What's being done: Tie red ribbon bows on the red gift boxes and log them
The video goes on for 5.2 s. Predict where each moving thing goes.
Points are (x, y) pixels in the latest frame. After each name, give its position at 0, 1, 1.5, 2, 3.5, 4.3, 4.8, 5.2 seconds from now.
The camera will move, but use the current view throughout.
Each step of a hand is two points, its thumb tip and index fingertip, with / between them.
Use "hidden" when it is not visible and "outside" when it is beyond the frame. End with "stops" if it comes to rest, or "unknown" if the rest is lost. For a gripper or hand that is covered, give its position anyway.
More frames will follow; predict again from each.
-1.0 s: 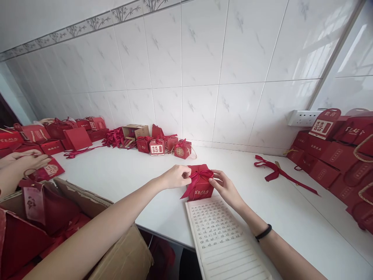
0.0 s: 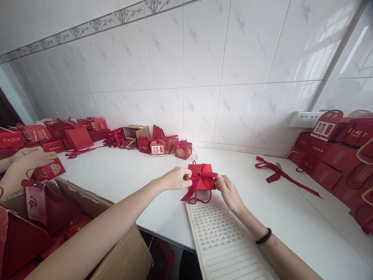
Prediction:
left hand: (189, 182)/(185, 181) (196, 179)/(187, 182) (195, 179)/(185, 182) (192, 178)/(189, 178) (190, 180)/(190, 180) (197, 176)/(194, 178) (196, 177)/(194, 177) (194, 175)/(193, 175)
right hand: (218, 174)/(216, 187) (213, 177)/(215, 188) (213, 178)/(214, 185) (215, 177)/(217, 185) (214, 179)/(216, 185) stops

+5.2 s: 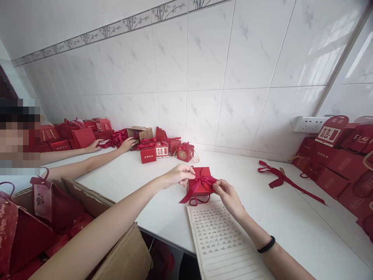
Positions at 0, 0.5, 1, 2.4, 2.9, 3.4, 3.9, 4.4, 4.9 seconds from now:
left hand: (196, 178)/(194, 177) (198, 178)/(196, 174) (194, 181)/(196, 173) (196, 174)/(193, 174) (194, 172)/(187, 177) stops

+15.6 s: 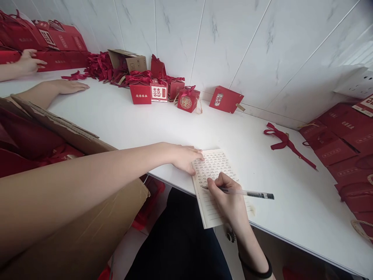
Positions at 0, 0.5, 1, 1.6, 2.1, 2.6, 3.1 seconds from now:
clear pen with black grip and cap: (239, 192) (237, 193) (238, 193) (252, 194) (230, 160) (224, 158) (225, 157)
left hand: (195, 175)/(204, 160) (194, 174)/(204, 161) (194, 174)/(204, 160) (193, 176)/(204, 161) (175, 138)/(182, 127) (195, 97)/(176, 83) unknown
right hand: (210, 178)/(224, 192) (209, 183)/(222, 193) (210, 183)/(223, 193) (222, 174)/(227, 189) (224, 143)/(223, 151) (221, 146)/(220, 149) (222, 147)/(222, 149)

